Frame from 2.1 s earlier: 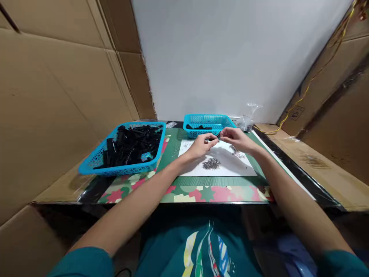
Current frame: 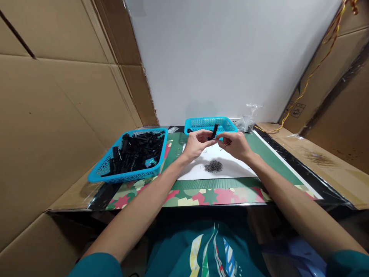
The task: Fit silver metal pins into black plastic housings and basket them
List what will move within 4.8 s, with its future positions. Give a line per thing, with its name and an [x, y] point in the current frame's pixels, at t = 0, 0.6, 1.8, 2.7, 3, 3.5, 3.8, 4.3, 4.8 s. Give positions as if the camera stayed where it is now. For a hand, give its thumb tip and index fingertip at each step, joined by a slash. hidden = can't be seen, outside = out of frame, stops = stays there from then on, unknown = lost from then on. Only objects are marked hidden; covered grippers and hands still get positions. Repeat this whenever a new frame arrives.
black plastic housing: [214, 133] [213, 132] [217, 135] [215, 143] [218, 151] [218, 151] [218, 152] [218, 151] [208, 122]
left hand: [219, 143]/[213, 135] [216, 141]/[212, 135] [217, 143]/[216, 140] [217, 144]/[214, 143] [216, 152]/[217, 152] [214, 155]/[218, 154] [217, 155]/[218, 154] [217, 155]/[218, 155] [207, 120]/[205, 121]
right hand: [218, 140]/[215, 141] [216, 138]/[215, 141] [216, 140]/[214, 143] [219, 142]/[219, 144] [219, 139]/[215, 144] [211, 142]/[218, 145] [213, 144]/[219, 146] [216, 146]/[218, 148] [229, 126]/[231, 129]

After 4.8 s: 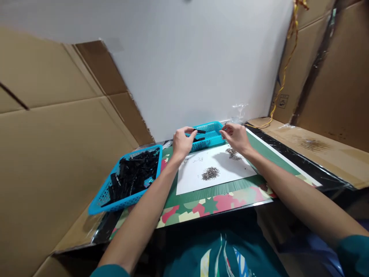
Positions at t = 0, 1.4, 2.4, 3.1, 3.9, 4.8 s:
black plastic housing: hidden hidden [134, 159] [176, 137] [202, 149] [201, 146]
left hand: [196, 130]/[195, 130] [153, 150]/[147, 154] [134, 168]/[133, 167] [174, 132]/[174, 129] [201, 146]/[201, 145] [203, 145]/[201, 144]
right hand: [218, 131]/[220, 133] [218, 154]/[219, 155] [217, 147]/[216, 149] [209, 140]/[212, 143] [204, 146]/[209, 149] [201, 146]/[206, 147]

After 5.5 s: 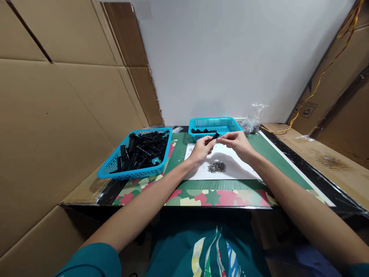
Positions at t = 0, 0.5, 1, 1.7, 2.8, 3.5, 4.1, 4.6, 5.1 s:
black plastic housing: [214, 138] [212, 139] [214, 142] [213, 147] [217, 152] stops
left hand: [220, 139]/[215, 142] [219, 140]/[215, 143] [218, 145]/[218, 138] [219, 147]/[220, 149] [219, 155]/[219, 152] [220, 156]/[217, 154] stops
right hand: [216, 140]/[221, 143] [217, 141]/[219, 143] [223, 142]/[226, 143] [219, 147]/[223, 149] [226, 150]/[227, 152] [225, 149]/[225, 152] [224, 149]/[224, 152] [224, 139]/[227, 144] [218, 139]/[226, 144]

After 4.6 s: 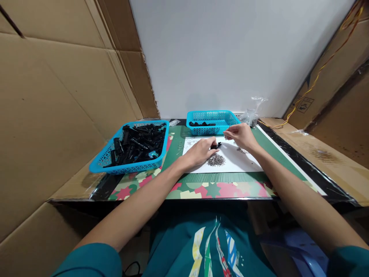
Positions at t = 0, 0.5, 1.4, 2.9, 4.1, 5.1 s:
black plastic housing: [216, 145] [217, 146] [217, 145] [201, 127] hidden [208, 136]
left hand: [217, 150]/[216, 148] [219, 150]/[216, 149] [219, 151]/[215, 150] [206, 127]/[205, 127] unknown
right hand: [222, 132]/[225, 138] [217, 132]/[224, 138] [218, 132]/[222, 138] [229, 128]/[225, 129] [215, 139]/[214, 140] [213, 133]/[215, 134]

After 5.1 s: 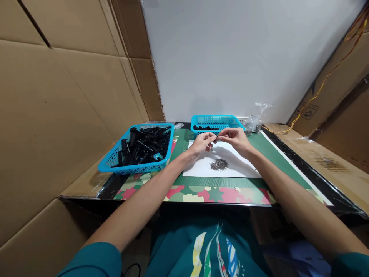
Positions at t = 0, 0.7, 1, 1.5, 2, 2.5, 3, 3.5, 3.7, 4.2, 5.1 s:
black plastic housing: [212, 139] [200, 132] [205, 131] [209, 133] [213, 134] [216, 136] [216, 134] [214, 133] [215, 131] [216, 134] [219, 141]
left hand: [217, 136]/[215, 141] [202, 132]/[204, 135] [207, 134]/[209, 136] [211, 136]/[212, 139] [214, 138]/[215, 141] [217, 140]/[218, 142] [217, 138]/[218, 140] [217, 136]/[217, 139] [217, 135]/[217, 138] [217, 137]/[217, 140] [225, 137]/[221, 145]
right hand: [217, 137]/[219, 138] [224, 137]/[224, 140] [227, 149]/[228, 151] [224, 159]/[225, 162] [224, 153]/[227, 154] [225, 157]/[226, 159] [227, 160]/[229, 162] [228, 159]/[230, 160] [227, 154]/[227, 156] [229, 157]/[229, 159] [221, 135]/[225, 138]

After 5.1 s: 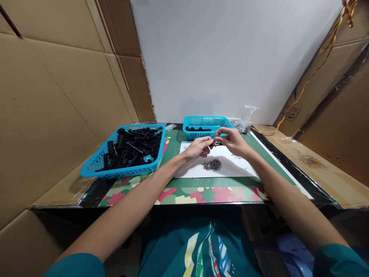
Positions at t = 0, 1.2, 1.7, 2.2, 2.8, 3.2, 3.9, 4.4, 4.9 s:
black plastic housing: [211, 143] [208, 143] [209, 130] [210, 131] [209, 132] [213, 132] [209, 139] [213, 145] [214, 150]
left hand: [217, 138]/[213, 147] [215, 141]/[213, 147] [213, 136]/[208, 129] [211, 137]/[209, 132] [209, 137]/[207, 134] [210, 137]/[210, 136] [208, 133]/[210, 137] [211, 147]/[211, 146] [210, 153]/[211, 152]
right hand: [213, 137]/[217, 140] [214, 142]/[215, 146] [214, 139]/[215, 145] [215, 139]/[213, 144] [213, 140]/[209, 144] [212, 140]/[209, 143] [214, 140]/[213, 143] [214, 144]/[212, 143] [214, 134]/[214, 140]

